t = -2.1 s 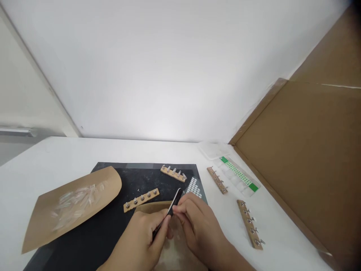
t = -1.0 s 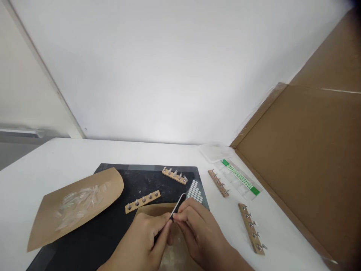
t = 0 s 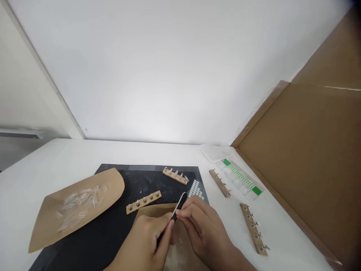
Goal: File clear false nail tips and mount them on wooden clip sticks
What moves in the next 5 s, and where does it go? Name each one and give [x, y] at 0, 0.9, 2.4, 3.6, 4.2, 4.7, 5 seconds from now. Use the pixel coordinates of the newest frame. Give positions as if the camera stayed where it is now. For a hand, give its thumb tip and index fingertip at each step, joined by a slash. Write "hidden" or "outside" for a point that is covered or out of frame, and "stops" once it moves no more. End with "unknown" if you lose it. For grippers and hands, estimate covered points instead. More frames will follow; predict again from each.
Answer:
black nail file with white edge: [174, 215] [175, 213] [182, 233] [186, 238] [177, 249] stops
clear false nail tip: [176, 214] [183, 202] [184, 204] [185, 205] [183, 207] [180, 221] [179, 217]
left hand: [174, 222]/[174, 244] [174, 221]/[175, 243] [180, 230]/[189, 229] [182, 231]/[196, 223] [172, 222]/[176, 223] [178, 220]/[182, 222] [175, 216]/[180, 220]
right hand: [184, 212]/[180, 221] [185, 202]/[184, 205] [189, 203]/[188, 207] [191, 203]/[189, 207] [185, 209]/[187, 208] [178, 221]/[182, 221] [182, 217]/[181, 218]

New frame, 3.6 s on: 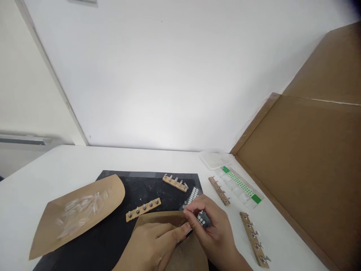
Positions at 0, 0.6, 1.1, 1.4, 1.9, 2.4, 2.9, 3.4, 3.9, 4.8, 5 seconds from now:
black nail file with white edge: [183, 238] [174, 248] stops
clear false nail tip: [184, 212] [182, 214] [179, 228] [178, 223] [181, 226] [182, 227] [182, 227] [183, 228] [180, 230] [179, 230] [180, 223]
left hand: [180, 238]/[194, 230] [171, 229]/[175, 230] [177, 227]/[181, 230] [174, 223]/[179, 227] [172, 232]/[183, 230] [173, 238]/[186, 236] [172, 233]/[184, 233] [172, 234]/[180, 231] [169, 231]/[178, 231] [176, 226]/[173, 228] [177, 226]/[177, 227]
right hand: [189, 210]/[188, 214] [184, 216]/[186, 215] [177, 227]/[181, 228] [181, 224]/[179, 225] [186, 228]/[185, 233] [187, 236]/[194, 246] [185, 233]/[192, 243] [188, 229]/[188, 238] [185, 233]/[186, 238] [179, 233]/[184, 232] [177, 230]/[179, 218]

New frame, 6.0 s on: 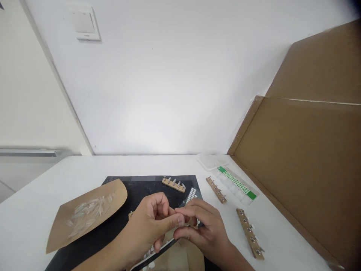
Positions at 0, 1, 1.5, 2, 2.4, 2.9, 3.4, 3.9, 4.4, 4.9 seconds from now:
wooden clip stick with clear nail tips: [174, 185] [173, 186] [167, 187] [159, 189] stops
left hand: [185, 213]/[164, 217] [163, 184]/[164, 178] [155, 190]/[156, 184] [148, 194]/[148, 191] [146, 191]/[148, 192] [148, 191]/[150, 192] [148, 190]/[148, 193] [146, 192]/[150, 184] [147, 193]/[151, 186] [147, 197]/[150, 186]
right hand: [173, 237]/[175, 214] [177, 216]/[173, 204] [174, 219]/[171, 206] [176, 217]/[173, 206] [178, 218]/[173, 206] [177, 217]/[173, 206] [178, 218]/[173, 206] [177, 219]/[172, 208] stops

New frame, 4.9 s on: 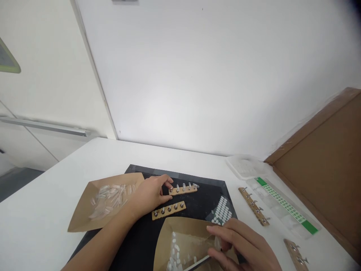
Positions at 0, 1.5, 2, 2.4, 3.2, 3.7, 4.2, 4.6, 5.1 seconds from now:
left hand: [169, 196]/[172, 185] [170, 191]/[171, 192] [170, 190]/[171, 193] [171, 189]/[171, 192] [171, 189]/[173, 192] [171, 189]/[171, 192] [171, 189]/[171, 191] [169, 188]/[171, 192] [167, 188]/[171, 192]

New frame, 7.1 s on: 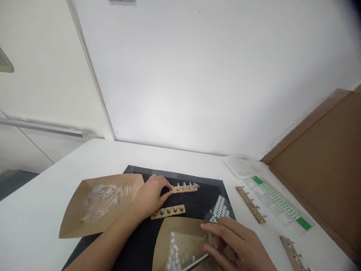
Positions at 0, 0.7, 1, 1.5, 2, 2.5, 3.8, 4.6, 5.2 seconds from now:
clear false nail tip: [212, 239] [213, 234] [213, 234] [214, 230] [213, 228] hidden [210, 235] [206, 229] [202, 225]
left hand: [170, 192]/[171, 190] [169, 192]/[171, 190] [167, 189]/[168, 187] [176, 190]/[178, 194] [198, 219]/[200, 226] [207, 230]/[205, 240] [207, 234]/[207, 239] [210, 241]/[207, 245] [183, 202]/[190, 206]
right hand: [209, 242]/[204, 228] [210, 238]/[205, 224] [209, 236]/[205, 223] [211, 233]/[204, 218] [212, 231]/[203, 212] [209, 238]/[201, 216] [205, 239]/[208, 226] [207, 245]/[208, 234] [202, 231]/[201, 219]

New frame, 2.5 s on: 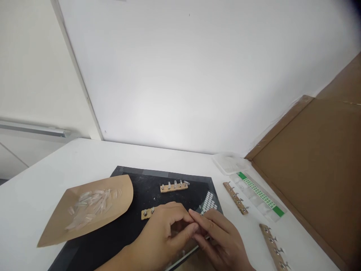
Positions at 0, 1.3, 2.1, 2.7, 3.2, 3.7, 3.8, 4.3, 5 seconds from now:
clear false nail tip: hidden [199, 228] [194, 223] [192, 219] [163, 183] stops
left hand: [195, 224]/[194, 234] [196, 228]/[196, 233] [199, 234]/[196, 238] [173, 200]/[180, 203] [151, 183]/[157, 184] [152, 183]/[158, 182] [154, 183]/[157, 180] [156, 182]/[157, 184] [158, 187]/[160, 190]
right hand: [197, 231]/[190, 211] [194, 233]/[197, 220] [196, 238]/[197, 227] [191, 226]/[190, 214] [161, 184]/[161, 181] stops

